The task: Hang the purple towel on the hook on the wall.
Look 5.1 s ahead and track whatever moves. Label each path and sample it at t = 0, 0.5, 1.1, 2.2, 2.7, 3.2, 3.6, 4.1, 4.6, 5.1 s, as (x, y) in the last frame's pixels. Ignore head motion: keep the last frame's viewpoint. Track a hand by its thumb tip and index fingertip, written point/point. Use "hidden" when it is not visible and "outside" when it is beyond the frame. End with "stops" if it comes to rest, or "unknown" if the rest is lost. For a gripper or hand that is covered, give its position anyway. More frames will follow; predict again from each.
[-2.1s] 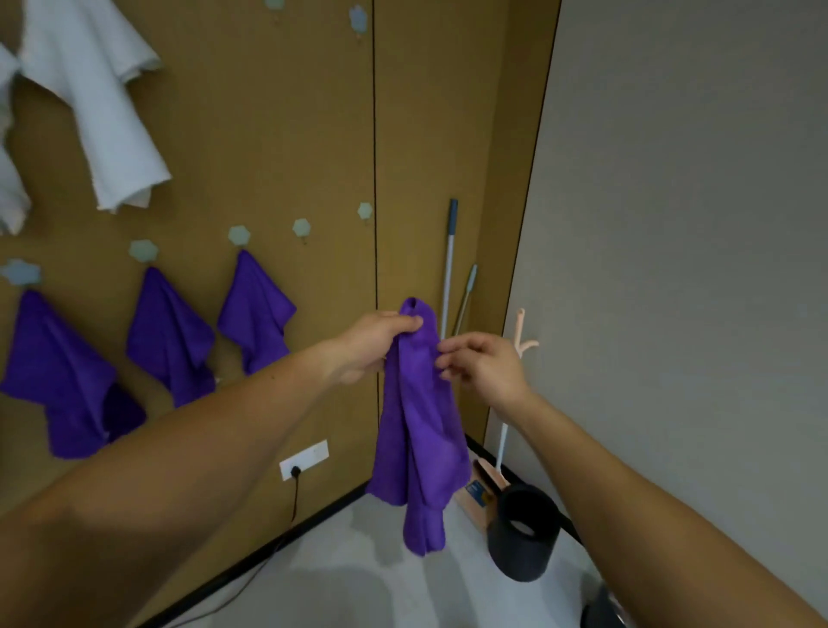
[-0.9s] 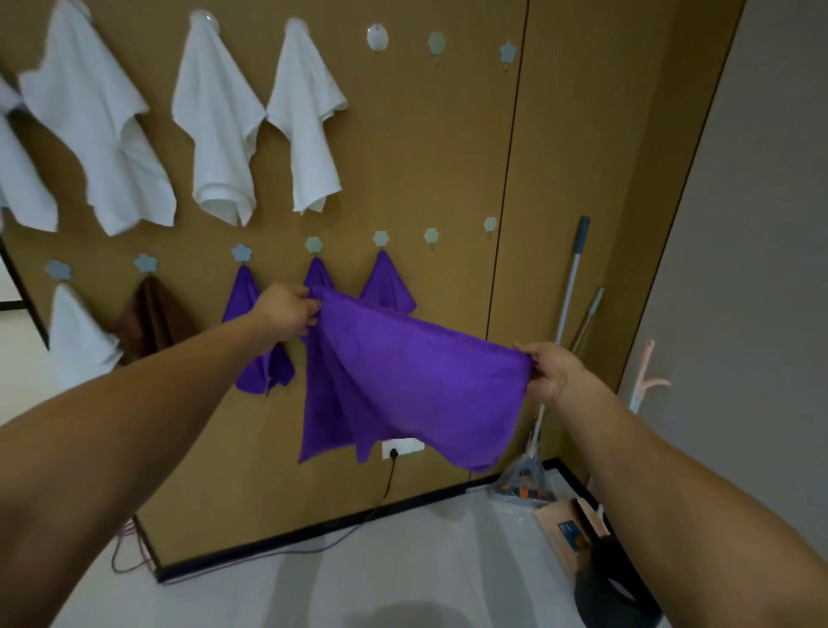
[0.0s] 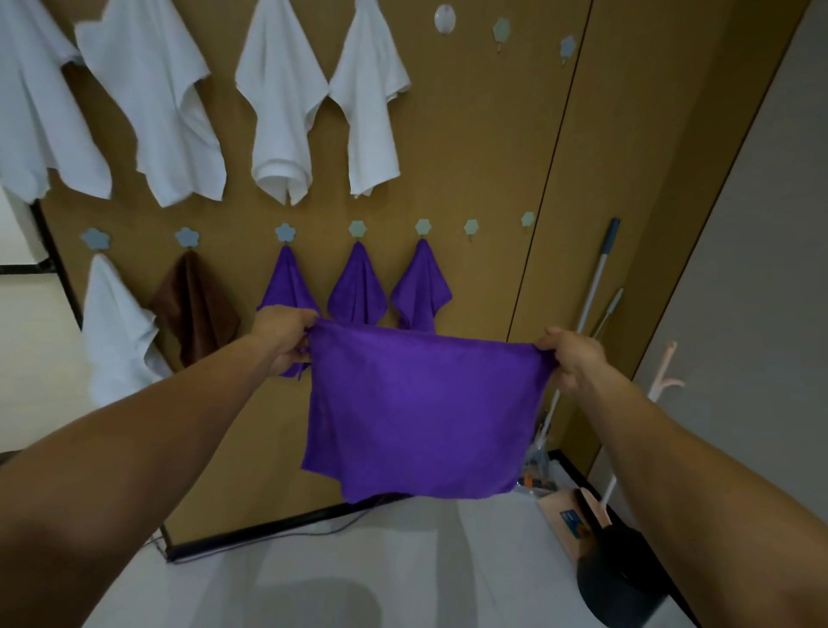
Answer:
purple towel: (420, 412) (405, 423) (406, 406) (465, 410) (500, 382) (515, 400) (492, 351) (474, 315) (486, 287) (474, 267)
left hand: (315, 323)/(319, 320) (337, 299)/(355, 286) (308, 286)/(328, 275) (383, 353)/(380, 348) (393, 299)/(400, 310) (453, 286)/(468, 295) (483, 299)/(476, 315) (465, 267)/(455, 277) (477, 240)/(470, 252) (455, 229)/(450, 239)
right hand: (536, 349)/(541, 329) (526, 429)/(515, 438) (514, 375)/(509, 374) (564, 326)/(576, 313) (584, 324)/(601, 326) (549, 344)/(551, 331) (523, 302)/(536, 305) (500, 271)/(499, 275) (498, 245)/(499, 253) (478, 232)/(478, 234)

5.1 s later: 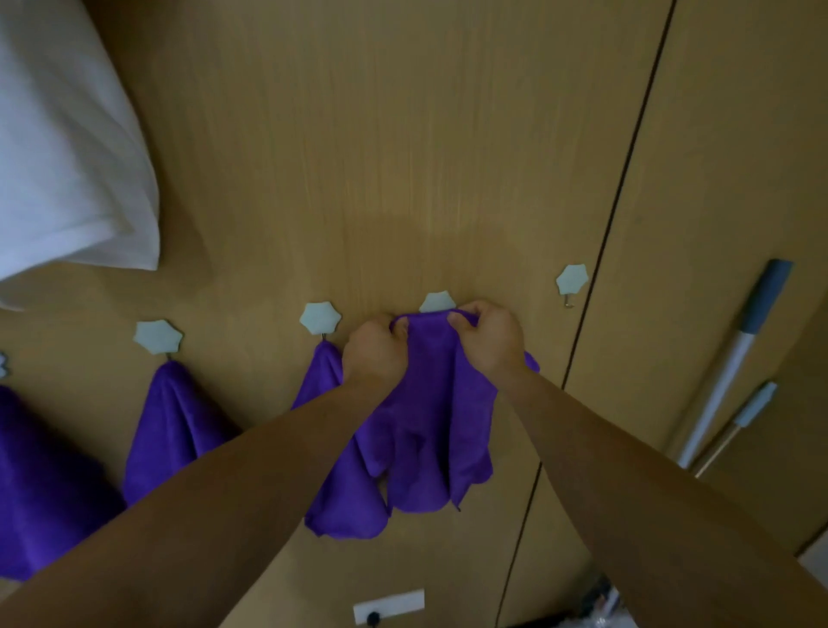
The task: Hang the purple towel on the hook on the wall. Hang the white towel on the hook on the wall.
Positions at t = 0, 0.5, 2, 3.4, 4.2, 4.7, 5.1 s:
purple towel: (433, 408) (438, 429) (439, 440) (434, 485) stops
left hand: (398, 313)/(394, 328) (434, 360)/(433, 377) (424, 366)/(427, 332) outside unknown
right hand: (453, 312)/(457, 312) (448, 344)/(461, 359) (450, 368)/(440, 350) outside unknown

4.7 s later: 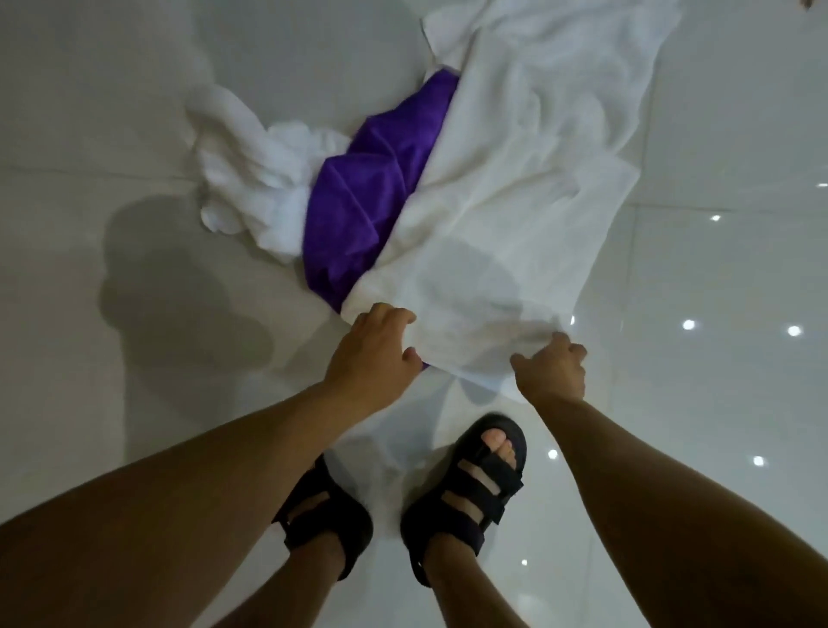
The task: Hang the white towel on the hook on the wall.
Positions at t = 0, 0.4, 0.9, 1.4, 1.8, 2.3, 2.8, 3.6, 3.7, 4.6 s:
left hand: (415, 344)/(411, 311) (445, 353)/(438, 307) unknown
right hand: (519, 361)/(551, 341) (530, 332)/(536, 338) unknown

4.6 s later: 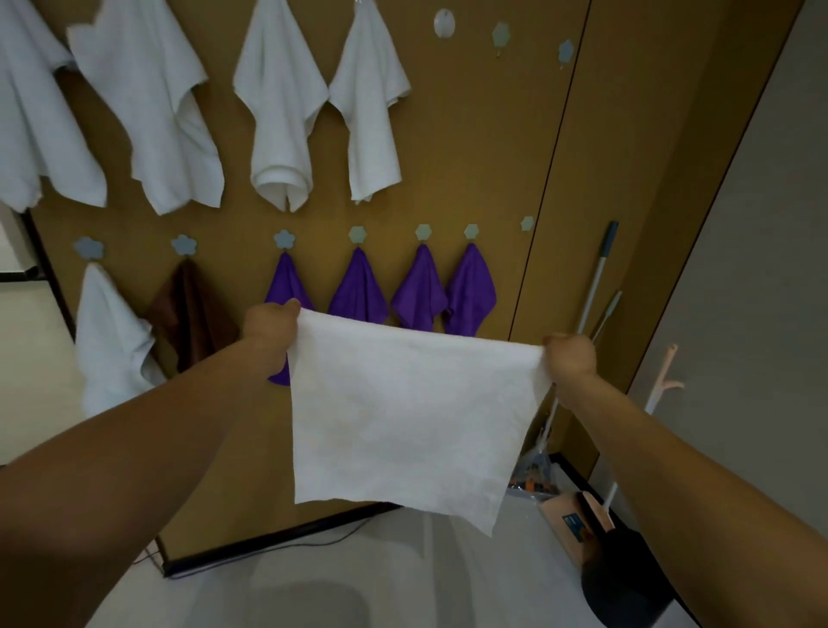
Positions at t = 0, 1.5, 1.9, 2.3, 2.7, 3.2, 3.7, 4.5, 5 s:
white towel: (411, 414) (430, 485) (441, 385) (489, 342) (513, 329) (462, 240) (464, 176) (440, 122) (443, 124)
left hand: (294, 301)/(294, 320) (323, 383)/(312, 392) (335, 331)/(322, 341) (367, 257)/(393, 249) (463, 248)/(446, 258) (425, 165)/(431, 172) (462, 83)/(457, 90) outside/(420, 14) (441, 29)/(427, 28)
right hand: (546, 344)/(540, 355) (511, 380)/(517, 392) (527, 331)/(517, 337) (556, 261)/(547, 267) (526, 235)/(536, 247) (482, 164)/(476, 170) (481, 85)/(491, 92) (462, 8)/(465, 12) (463, 27)/(464, 20)

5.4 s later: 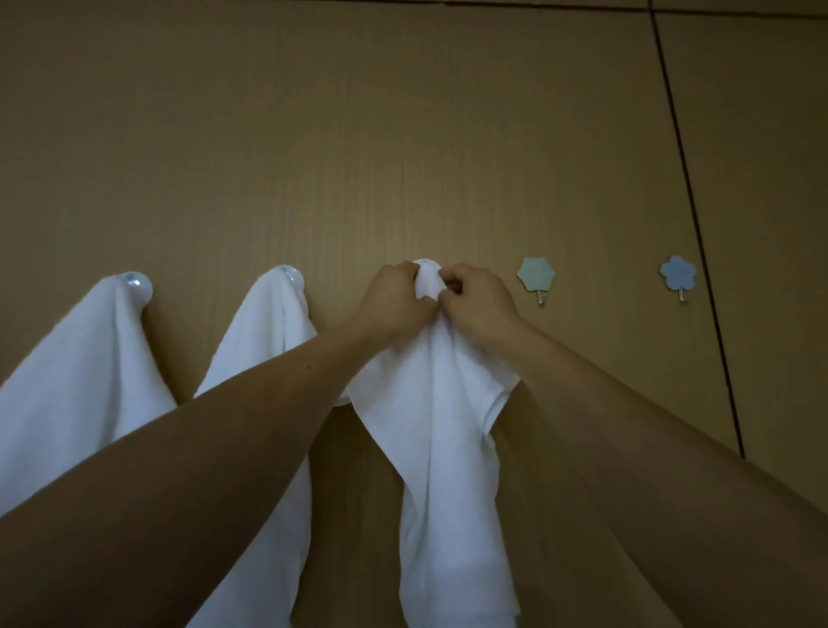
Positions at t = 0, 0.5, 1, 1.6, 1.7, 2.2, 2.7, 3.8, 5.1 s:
white towel: (446, 434) (427, 451) (443, 449) (424, 474) stops
left hand: (431, 291)/(432, 277) (414, 311)/(418, 306) (437, 403)/(398, 372) outside outside unknown
right hand: (443, 292)/(435, 275) (445, 316)/(440, 316) (463, 392)/(475, 393) outside unknown

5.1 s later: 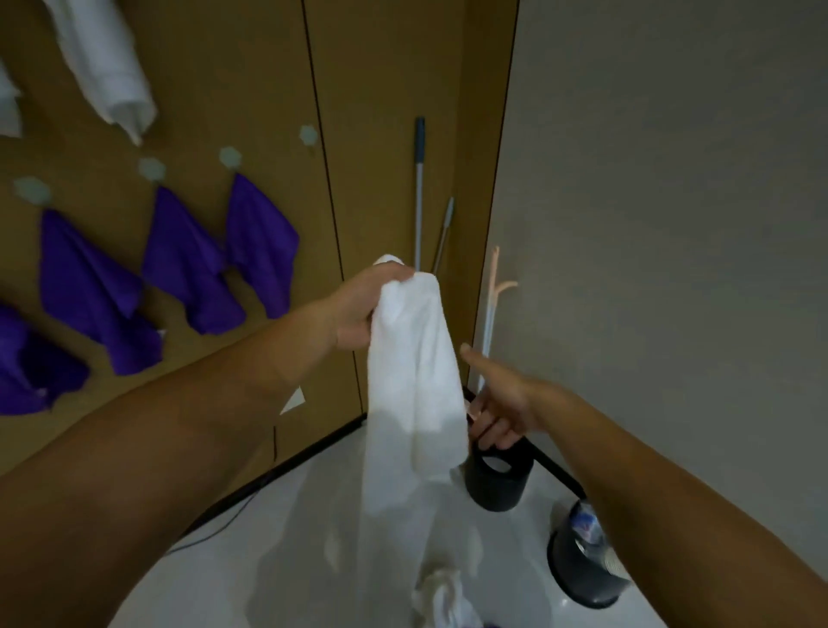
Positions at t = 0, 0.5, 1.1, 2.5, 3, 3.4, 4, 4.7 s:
white towel: (408, 414) (387, 365) (251, 415) (132, 493) (168, 439) (141, 485) (84, 476) (212, 409)
left hand: (416, 276)/(424, 291) (260, 280)/(265, 283) outside outside outside outside outside (154, 300)/(159, 293)
right hand: (464, 341)/(458, 403) (456, 278)/(443, 260) (347, 249)/(355, 249) (315, 335)/(309, 351) (310, 308)/(312, 315) (280, 340)/(294, 327) (215, 347)/(239, 369) (221, 270)/(234, 260)

